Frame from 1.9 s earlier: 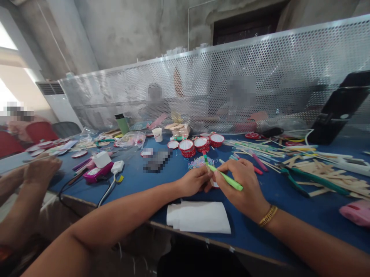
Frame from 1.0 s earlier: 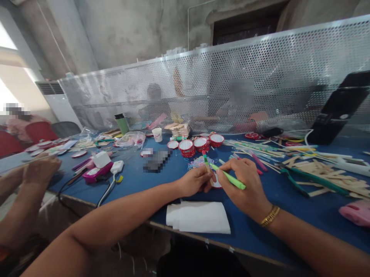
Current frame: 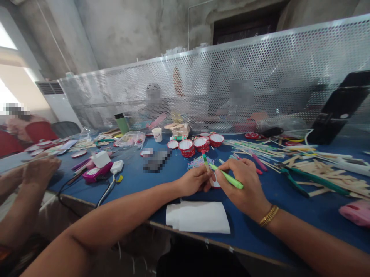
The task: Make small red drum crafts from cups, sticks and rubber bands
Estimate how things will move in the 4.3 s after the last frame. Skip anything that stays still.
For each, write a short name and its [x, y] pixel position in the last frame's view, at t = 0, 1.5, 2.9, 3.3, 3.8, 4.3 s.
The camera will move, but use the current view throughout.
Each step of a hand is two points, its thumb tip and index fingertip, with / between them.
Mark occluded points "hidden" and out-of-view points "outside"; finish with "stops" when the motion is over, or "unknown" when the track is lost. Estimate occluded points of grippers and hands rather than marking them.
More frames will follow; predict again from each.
light green marker: [227, 177] [236, 167] [228, 174] stops
right hand: [219, 171]/[220, 175] [225, 163]/[225, 164] [221, 168]/[224, 174] stops

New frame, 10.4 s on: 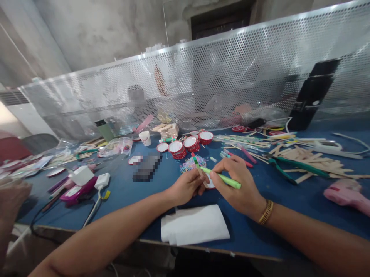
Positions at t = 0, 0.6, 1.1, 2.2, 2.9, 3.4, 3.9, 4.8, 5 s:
light green marker: [221, 178] [224, 176] [224, 176] [218, 176] [218, 176] [220, 176] [223, 168] [224, 168] [227, 165]
wooden craft stick with red and green stripes: [199, 168] [198, 168] [199, 169] [197, 167] [199, 168] [198, 168] [199, 168] [205, 169] [208, 167]
left hand: [209, 174]/[205, 185] [208, 173]/[205, 185] [209, 174]/[205, 186] [209, 173]/[203, 185] [209, 174]/[205, 186] [209, 174]/[205, 186] [209, 174]/[208, 185] [216, 185]/[212, 193] [214, 187]/[210, 189]
right hand: [214, 172]/[217, 178] [216, 171]/[213, 171] [216, 170]/[218, 176] [211, 172]/[213, 177] [211, 172]/[213, 178] [212, 172]/[214, 177] [213, 166]/[209, 164] [209, 171]/[213, 164] [210, 168]/[216, 161]

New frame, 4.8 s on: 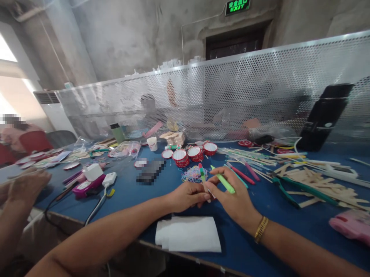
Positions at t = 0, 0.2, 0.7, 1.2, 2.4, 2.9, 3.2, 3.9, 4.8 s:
light green marker: [223, 180] [226, 178] [224, 175] [218, 166] [225, 172] [221, 182] [220, 182] [222, 182] [218, 182]
wooden craft stick with red and green stripes: [204, 179] [207, 178] [206, 176] [202, 169] [199, 177] stops
left hand: [213, 195]/[209, 203] [211, 197]/[208, 200] [196, 171]/[196, 180] [197, 174]/[198, 180] [209, 186]/[205, 192] stops
right hand: [207, 181]/[212, 175] [209, 179]/[216, 173] [208, 176]/[214, 170] [203, 167]/[209, 162] [222, 165]/[211, 164] [212, 176]/[216, 184] [210, 176]/[215, 184] [212, 175]/[216, 183] [211, 176]/[214, 186]

